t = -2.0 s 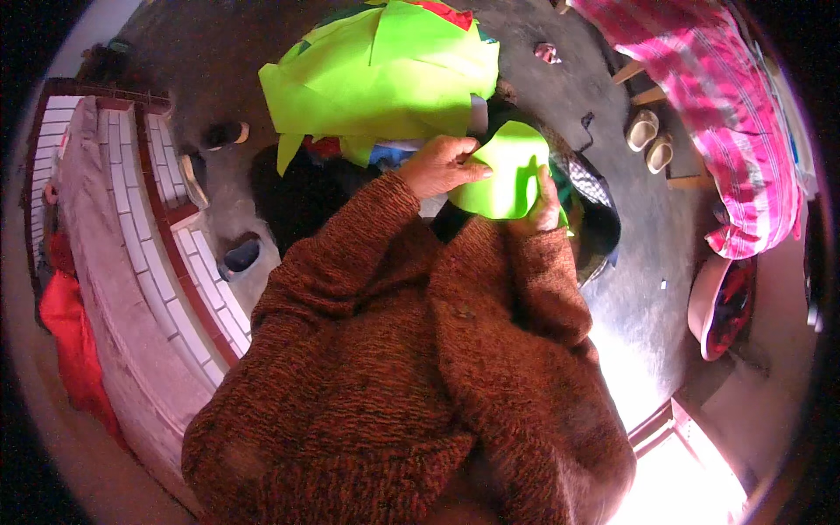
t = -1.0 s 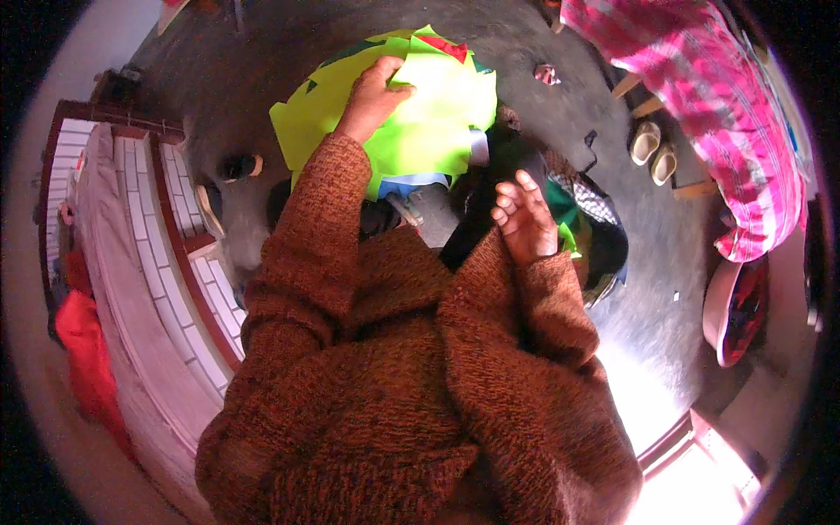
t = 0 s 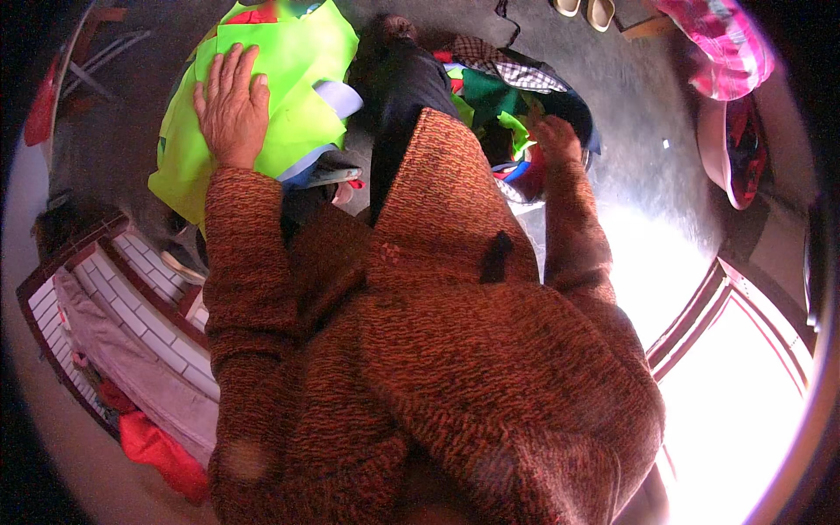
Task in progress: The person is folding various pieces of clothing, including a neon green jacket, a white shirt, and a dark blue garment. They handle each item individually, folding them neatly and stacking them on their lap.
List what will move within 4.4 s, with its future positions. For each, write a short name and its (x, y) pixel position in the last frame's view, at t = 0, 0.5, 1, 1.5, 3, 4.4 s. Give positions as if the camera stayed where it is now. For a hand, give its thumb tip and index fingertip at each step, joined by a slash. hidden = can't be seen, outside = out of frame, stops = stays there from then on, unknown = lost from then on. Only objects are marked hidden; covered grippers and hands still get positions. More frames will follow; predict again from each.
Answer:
red fabric piece: hidden hidden hidden (569, 117) (420, 110) (373, 130)
folded neon green fabric piece: (514, 131) (510, 126) (540, 130) (567, 95) (371, 130) (328, 119)
left hand: (257, 77)/(254, 46) (256, 76)/(252, 46) (261, 73)/(257, 43) (262, 73)/(256, 44) (400, 138)/(395, 125) (312, 136)/(350, 94)
right hand: (530, 129)/(534, 120) (503, 153)/(514, 146) (540, 151)/(547, 139) (614, 116)/(589, 95) (429, 70)/(417, 66) (405, 90)/(393, 84)

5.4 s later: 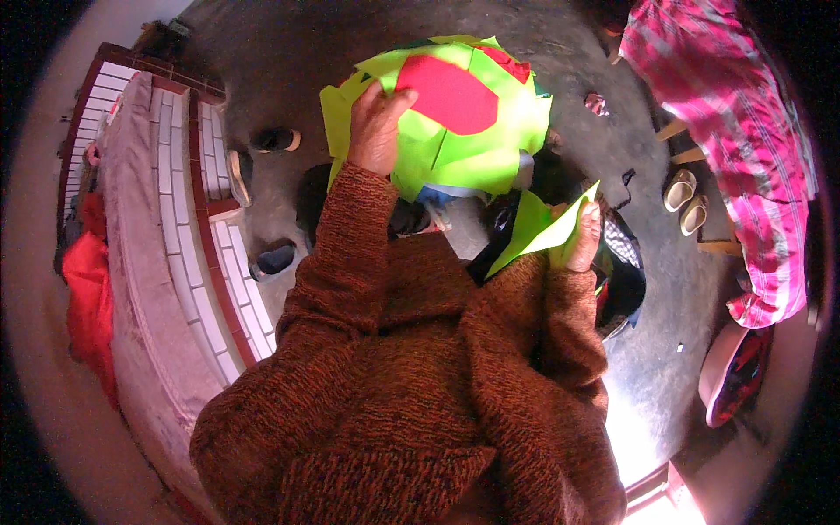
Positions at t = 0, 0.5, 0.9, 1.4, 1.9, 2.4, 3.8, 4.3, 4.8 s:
red fabric piece: (449, 94) (418, 111) (405, 113) (423, 125) stops
folded neon green fabric piece: (541, 228) (540, 228) (538, 229) (537, 228) (538, 230) (547, 223) (442, 98) (427, 86) (425, 97)
left hand: (412, 91)/(413, 76) (389, 117)/(386, 106) (373, 119)/(368, 103) (401, 142)/(385, 114) (398, 129)/(374, 105) (537, 256)/(530, 231) (411, 93)/(417, 78) (391, 73)/(394, 53) (444, 96)/(436, 69)
right hand: (592, 205)/(579, 203) (590, 205)/(576, 202) (591, 204)/(576, 206) (587, 201)/(571, 198) (579, 203)/(568, 195) (571, 200)/(565, 197) (566, 200)/(553, 194) (563, 197)/(552, 191) (559, 198)/(550, 192)

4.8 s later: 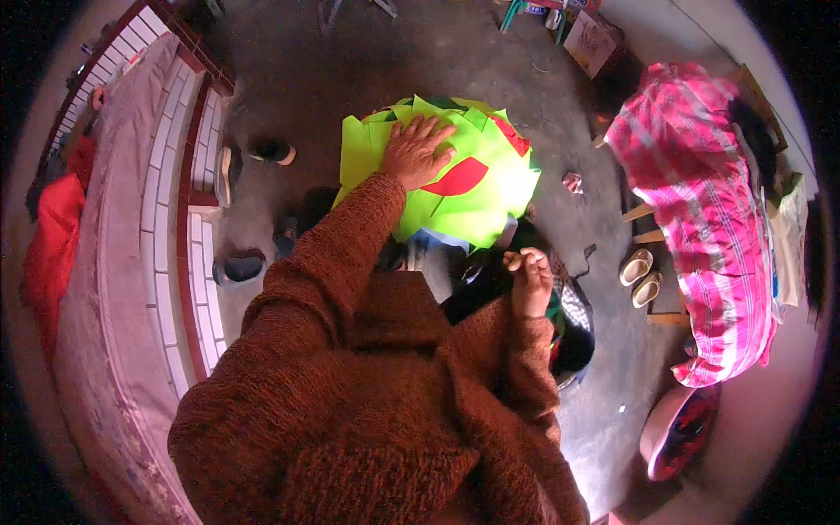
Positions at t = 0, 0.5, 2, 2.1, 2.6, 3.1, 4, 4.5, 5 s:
left hand: (450, 153)/(449, 127) (452, 156)/(451, 130) (453, 156)/(450, 131) (453, 156)/(451, 131) (398, 154)/(391, 130) (442, 164)/(441, 135) (442, 167)/(440, 138) (440, 164)/(439, 137) (419, 167)/(415, 137)
right hand: (531, 258)/(524, 252) (530, 260)/(523, 255) (450, 163)/(463, 137) (451, 163)/(464, 137) (449, 164)/(463, 137) (452, 166)/(464, 138) (499, 147)/(503, 127) (469, 175)/(487, 141) (440, 186)/(456, 149)

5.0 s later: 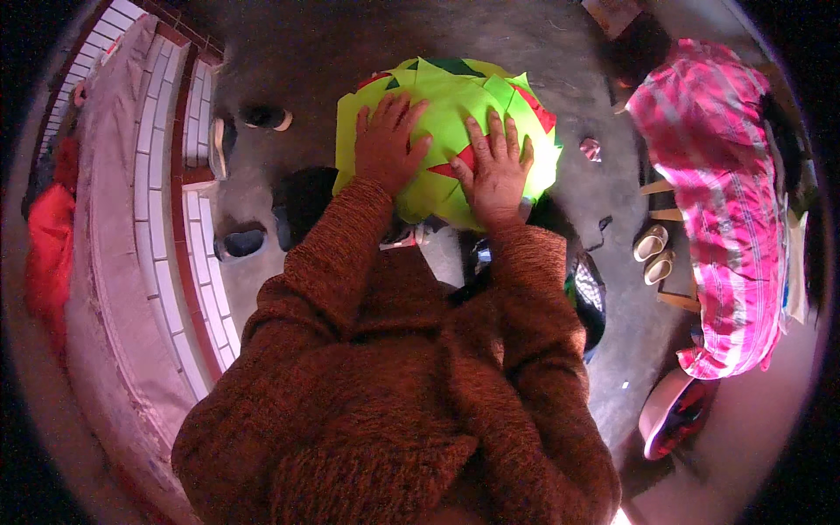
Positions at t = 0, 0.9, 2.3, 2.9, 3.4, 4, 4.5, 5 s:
dark navy blue cloth: hidden hidden (534, 315) (557, 331) (594, 324) (616, 304) (607, 257) (538, 288)
white cloth bunched with green and blue pieces: hidden hidden (538, 296) (584, 320) (632, 313) (651, 276) (543, 201) (523, 233)
left hand: (426, 138)/(421, 104) (458, 146)/(462, 116) (444, 135)/(453, 105) (446, 133)/(453, 106) (444, 133)/(453, 104) (449, 140)/(445, 106) (522, 231)/(529, 211) (518, 265)/(520, 256)
right hand: (450, 161)/(469, 119) (465, 157)/(478, 122) (523, 313)/(537, 322) (578, 342)/(580, 333) (636, 349)/(628, 326) (661, 320)/(650, 288) (653, 276)/(650, 244) (560, 296)/(580, 289)

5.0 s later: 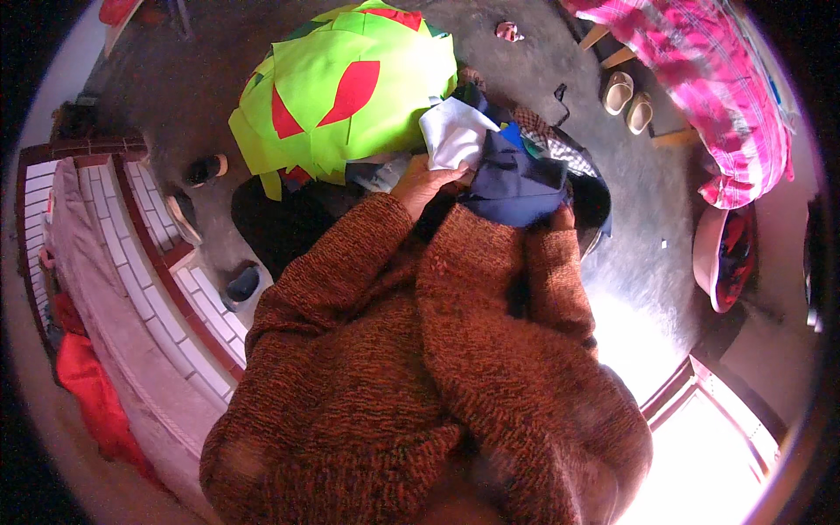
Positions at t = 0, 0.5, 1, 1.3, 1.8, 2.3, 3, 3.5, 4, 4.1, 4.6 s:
dark navy blue cloth: (517, 184) (499, 178) (499, 185) (497, 199) (539, 192) (547, 192) (516, 192) (533, 191) (505, 179) (502, 177) (501, 172)
white cloth bunched with green and blue pieces: (455, 134) (450, 140) (451, 140) (458, 146) (464, 150) (454, 144) (421, 132) (407, 123) (387, 5) (357, 8) (339, 75)
left hand: (466, 167)/(467, 158) (467, 170)/(468, 158) (464, 157)/(470, 152) (469, 162)/(475, 155) (453, 152)/(456, 145) (422, 140)/(429, 124) (391, 120)/(398, 112) (340, 91)/(356, 74) outside (221, 9)/outside (258, 94)/(256, 86)
right hand: (543, 181)/(559, 165) (493, 215)/(511, 158) (499, 190)/(501, 169) (523, 184)/(510, 161) (588, 175)/(556, 149) (544, 181)/(545, 176) (542, 196)/(539, 176) (583, 191)/(579, 168) (552, 190)/(551, 167) (549, 188)/(550, 166) (549, 185)/(544, 165)

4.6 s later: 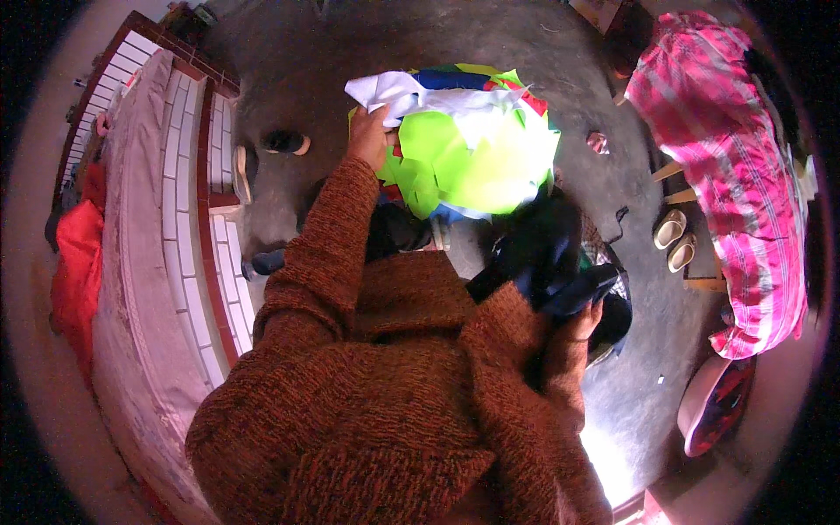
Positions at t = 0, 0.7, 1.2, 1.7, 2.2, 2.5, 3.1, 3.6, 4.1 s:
dark navy blue cloth: (554, 265) (561, 261) (544, 240) (549, 241) (550, 241) (556, 232) (551, 243) stops
left hand: (387, 103)/(386, 96) (339, 111)/(315, 103) (455, 123)/(449, 95) (459, 131)/(454, 103) (460, 131)/(456, 98) (523, 133)/(532, 122) (553, 106)/(548, 99) (492, 104)/(484, 73) (487, 129)/(486, 96)
right hand: (589, 290)/(591, 272) (599, 267)/(606, 249) (559, 256)/(566, 238) (564, 253)/(575, 238) (560, 248)/(570, 234) (559, 251)/(576, 229) (562, 246)/(575, 229) (563, 246)/(577, 229) (570, 248)/(574, 238)

